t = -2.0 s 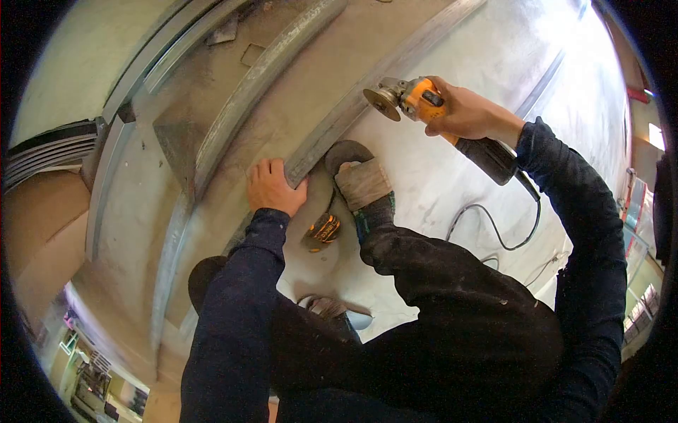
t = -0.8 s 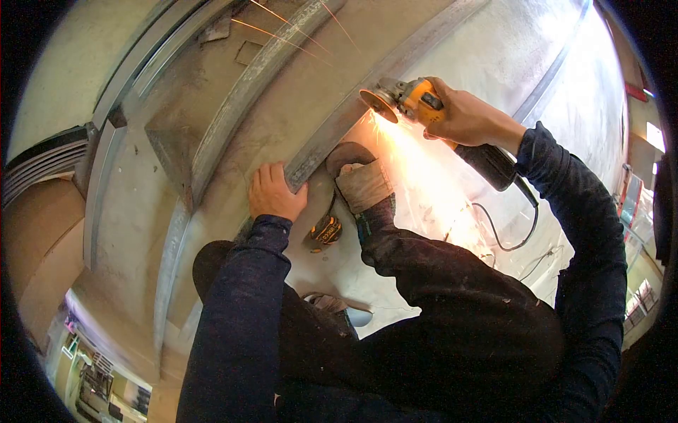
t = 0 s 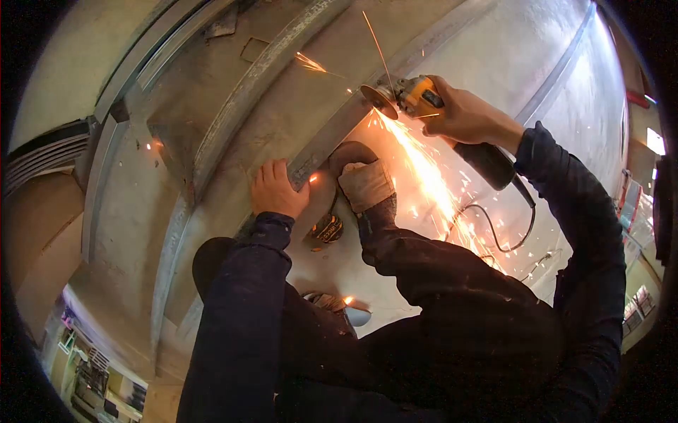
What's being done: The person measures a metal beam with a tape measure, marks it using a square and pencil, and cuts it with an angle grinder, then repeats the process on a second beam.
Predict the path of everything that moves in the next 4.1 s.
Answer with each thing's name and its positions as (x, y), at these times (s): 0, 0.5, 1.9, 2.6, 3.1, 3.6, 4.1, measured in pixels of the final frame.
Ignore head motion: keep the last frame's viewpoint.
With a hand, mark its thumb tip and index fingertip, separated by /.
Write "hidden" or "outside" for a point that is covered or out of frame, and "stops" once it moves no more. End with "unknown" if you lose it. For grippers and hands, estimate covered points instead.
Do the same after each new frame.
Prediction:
right hand: (428, 127)/(425, 88) (425, 127)/(423, 87) (423, 124)/(425, 85) (422, 126)/(423, 80) (419, 122)/(421, 75) stops

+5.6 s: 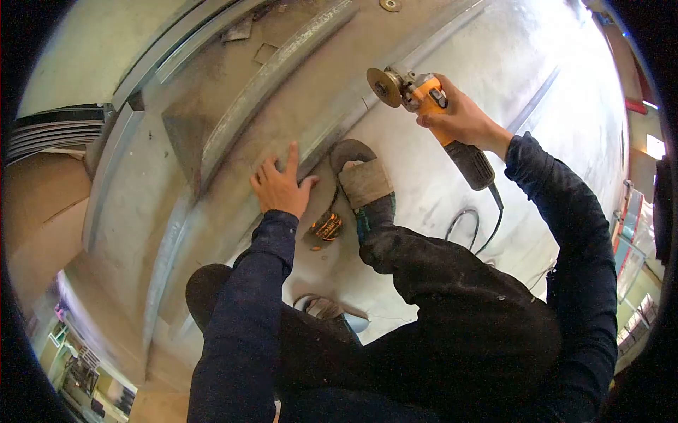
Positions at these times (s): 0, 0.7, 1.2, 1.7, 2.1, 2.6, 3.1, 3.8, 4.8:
left hand: (303, 180)/(290, 142) (305, 180)/(283, 166) (306, 181)/(286, 165) stops
right hand: (422, 118)/(425, 81) (424, 132)/(423, 89) (425, 129)/(423, 88) (419, 126)/(419, 84) (420, 126)/(421, 87) (416, 123)/(419, 84) (420, 126)/(421, 85) (414, 122)/(417, 83) (416, 120)/(415, 76)

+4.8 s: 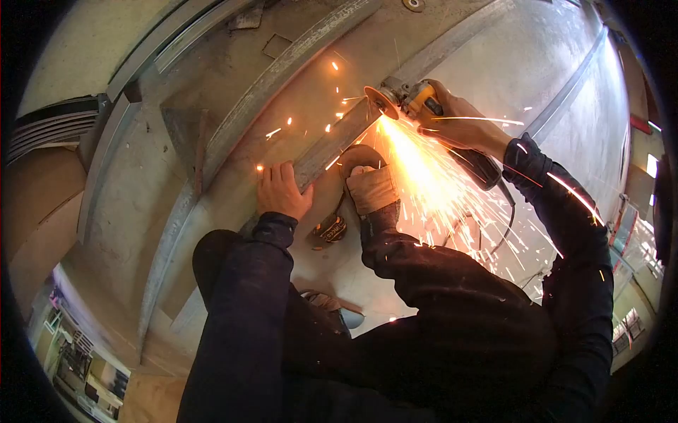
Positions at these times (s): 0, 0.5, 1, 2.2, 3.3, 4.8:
orange angle grinder: (436, 118) (437, 123) (439, 125) (472, 168) (463, 172) (465, 174)
long square metal beam: (303, 171) (302, 171) (302, 171) (316, 192) stops
left hand: (310, 182)/(291, 163) (309, 184)/(289, 163) (308, 182)/(288, 162) (331, 205)/(309, 181) (332, 201)/(312, 180) (330, 202)/(315, 180)
right hand: (423, 127)/(426, 81) (426, 134)/(430, 88) (426, 135)/(428, 92) (459, 176)/(466, 134) (450, 181)/(457, 137) (451, 183)/(457, 139)

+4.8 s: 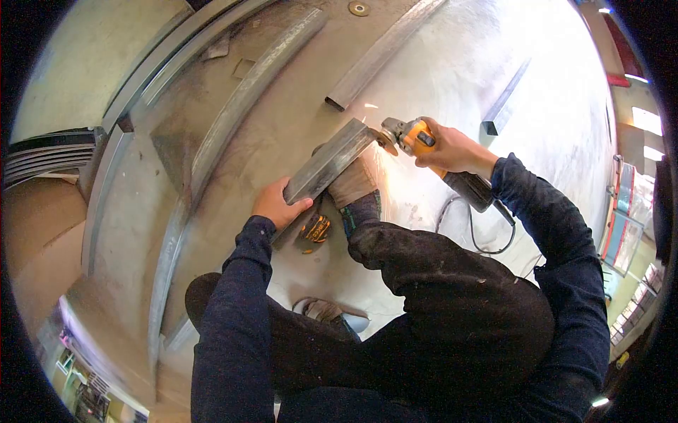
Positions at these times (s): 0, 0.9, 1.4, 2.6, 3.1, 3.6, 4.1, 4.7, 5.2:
orange angle grinder: (431, 150) (435, 153) (433, 146) (447, 150) (462, 182) (461, 184) (473, 156) stops
long square metal beam: (297, 190) (289, 188) (296, 189) (246, 191) (231, 207) (240, 211) (236, 224) (241, 204) (241, 204)
left hand: (309, 202)/(294, 184) (301, 207)/(283, 175) (306, 207)/(291, 178) (261, 200)/(240, 180) (246, 234)/(218, 206) (245, 237)/(220, 223) (239, 241)/(215, 230) (248, 226)/(227, 211) (236, 221)/(226, 208)
right hand: (418, 161)/(418, 120) (425, 166)/(428, 127) (419, 160)/(421, 119) (468, 130)/(444, 140) (467, 170)/(453, 173) (444, 197)/(461, 192) (436, 189)/(456, 183) (434, 181)/(453, 174) (436, 182)/(453, 175)

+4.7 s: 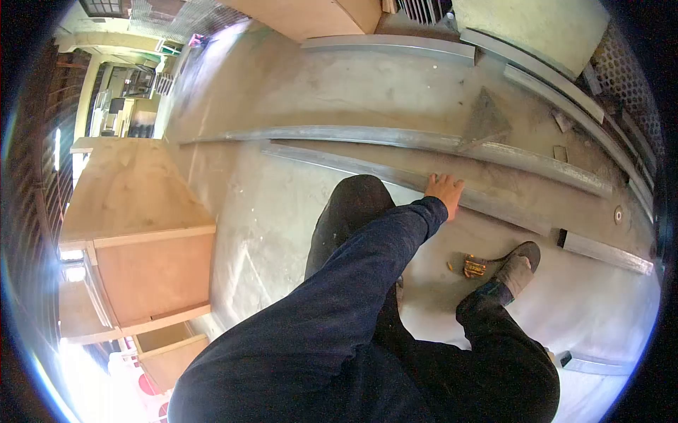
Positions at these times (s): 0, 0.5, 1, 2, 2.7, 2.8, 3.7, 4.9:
orange angle grinder: (547, 356) (547, 355) (547, 356) (537, 360) (532, 382) (530, 392) (544, 399) (544, 399)
long galvanized metal beam: (604, 367) (604, 367) (604, 367) (604, 367) (604, 367) (604, 367) (611, 370) (633, 335)
left hand: (453, 207)/(458, 183) (454, 195)/(459, 182) (454, 195)/(458, 183) (469, 216)/(471, 188) (484, 215)/(494, 188) (485, 215)/(493, 189) (485, 216)/(490, 189) (481, 218)/(488, 196)
right hand: (517, 338)/(524, 349) (517, 339)/(524, 350) (517, 339)/(524, 349) (513, 345)/(514, 355) (513, 362)/(505, 367) (513, 373)/(504, 379) (573, 362)/(568, 377) (572, 303)/(563, 317)

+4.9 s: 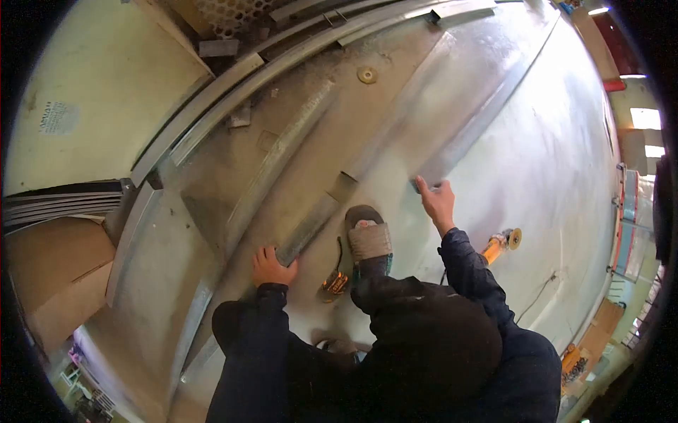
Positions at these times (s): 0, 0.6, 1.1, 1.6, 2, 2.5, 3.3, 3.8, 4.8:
short metal beam offcut: (397, 106) (397, 106) (397, 106) (397, 106) (397, 106) (397, 106) (377, 35) (335, 0) (335, 0)
long galvanized metal beam: (506, 90) (481, 97) (487, 94) (480, 87) (475, 90) (474, 97) (474, 97) (482, 86) (310, 130)
triangular metal square: (208, 217) (208, 217) (208, 217) (208, 217) (205, 216) (313, 245) (325, 275) (322, 276) (309, 279)
left hand: (292, 260)/(273, 248) (295, 255)/(273, 245) (292, 257)/(271, 247) (249, 234)/(222, 229) (229, 240)/(202, 240) (289, 282)/(282, 252) (291, 297)/(294, 269) (290, 287)/(286, 278) (285, 244)/(262, 223)
right hand: (424, 177)/(437, 186) (436, 160)/(424, 135) (419, 145)/(413, 136) (425, 146)/(412, 129) (425, 145)/(412, 125) (371, 144)/(380, 115) (345, 41)/(364, 31) (438, 131)/(421, 122) (284, 181)/(261, 165)

